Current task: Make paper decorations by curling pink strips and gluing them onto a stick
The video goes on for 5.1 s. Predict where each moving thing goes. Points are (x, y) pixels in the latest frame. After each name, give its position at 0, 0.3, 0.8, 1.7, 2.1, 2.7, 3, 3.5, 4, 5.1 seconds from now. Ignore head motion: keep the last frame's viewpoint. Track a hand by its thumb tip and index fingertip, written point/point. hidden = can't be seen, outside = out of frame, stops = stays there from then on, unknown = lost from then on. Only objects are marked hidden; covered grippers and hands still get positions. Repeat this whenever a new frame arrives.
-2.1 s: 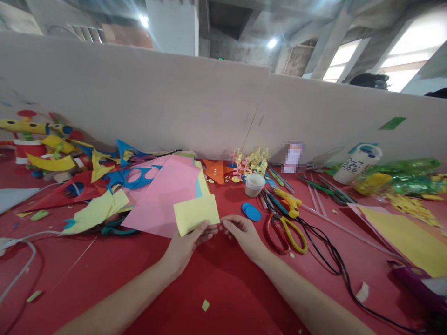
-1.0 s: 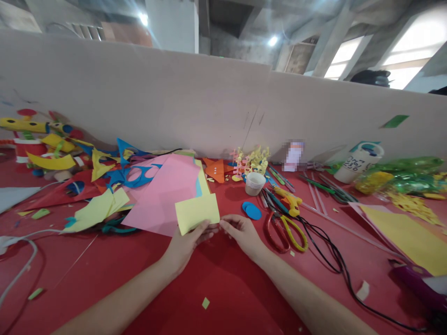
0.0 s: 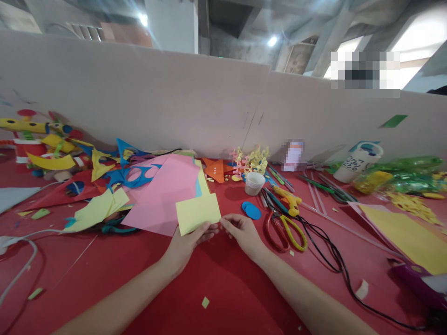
pale yellow paper piece: (198, 213) (198, 213) (199, 214) (198, 215) (199, 216) (199, 215) (200, 216) (201, 216) (198, 221) (209, 240)
left hand: (210, 222)/(213, 219) (211, 222)/(213, 220) (212, 223)/(213, 219) (213, 224)/(214, 221) (214, 225)/(216, 222) (212, 224)/(214, 222) (213, 224)/(215, 222) (214, 226)/(216, 221) (220, 237)/(221, 225) (212, 235)/(214, 233)
right hand: (220, 220)/(220, 225) (221, 220)/(220, 224) (221, 220)/(221, 224) (222, 220)/(221, 224) (221, 221)/(223, 226) (221, 220)/(221, 224) (221, 221)/(223, 225) (220, 222)/(225, 226) (217, 227)/(224, 231) (217, 232)/(220, 232)

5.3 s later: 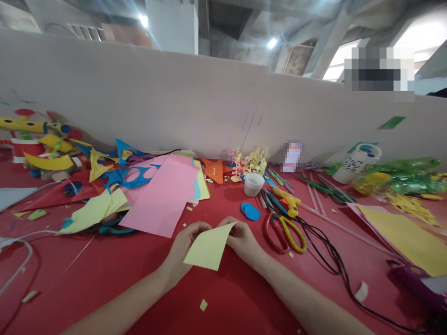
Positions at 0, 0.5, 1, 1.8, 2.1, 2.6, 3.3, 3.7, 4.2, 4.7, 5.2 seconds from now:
pale yellow paper piece: (209, 246) (206, 213) (206, 213) (206, 214) (205, 215) (205, 215) (206, 217) (207, 216) (208, 220) stops

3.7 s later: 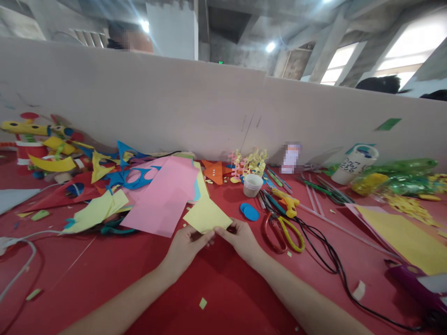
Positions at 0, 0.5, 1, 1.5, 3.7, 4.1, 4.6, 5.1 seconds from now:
pale yellow paper piece: (207, 216) (207, 220) (207, 220) (207, 221) (210, 220) (212, 222) (213, 224) (215, 226)

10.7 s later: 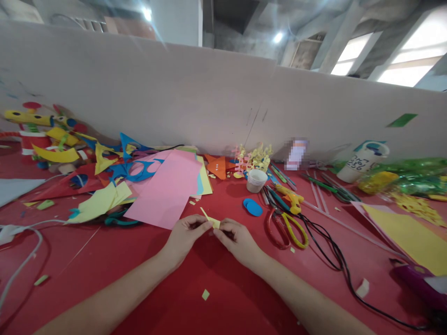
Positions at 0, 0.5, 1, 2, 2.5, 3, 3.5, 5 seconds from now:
pale yellow paper piece: (213, 225) (216, 230) (214, 229) (214, 230) (215, 230) (213, 226) (213, 226) (201, 217)
yellow hot glue gun: (292, 197) (292, 197) (292, 197) (292, 197) (292, 197) (292, 197) hidden (236, 215)
left hand: (212, 223)/(213, 229) (215, 225)/(217, 235) (214, 224)/(212, 230) (216, 226)/(214, 233) (215, 226)/(215, 234) (212, 221)/(214, 223) (213, 221)/(213, 223) (203, 210)/(203, 214)
right hand: (214, 230)/(213, 240) (216, 231)/(210, 243) (214, 231)/(214, 244) (215, 230)/(211, 242) (215, 230)/(210, 243) (226, 219)/(225, 229) unknown

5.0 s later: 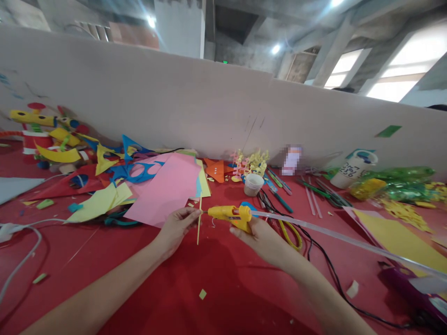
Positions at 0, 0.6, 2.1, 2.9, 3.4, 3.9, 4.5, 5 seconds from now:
pale yellow paper piece: (200, 219) (201, 220) (200, 218) (204, 221) (206, 219) (206, 222) (207, 225) (207, 229)
yellow hot glue gun: (234, 216) (233, 217) (287, 198) stops
left hand: (202, 212)/(201, 216) (203, 213)/(201, 217) (201, 213)/(198, 218) (204, 216)/(203, 221) (205, 218)/(204, 220) (207, 223)/(207, 224) (207, 226)/(207, 225) (208, 227)/(206, 228)
right hand: (231, 228)/(227, 221) (230, 230)/(226, 221) (284, 199)/(288, 208) (200, 228)/(205, 224) (208, 224)/(208, 224) (209, 227)/(210, 230) (210, 226)/(210, 234) (209, 228)/(208, 237)

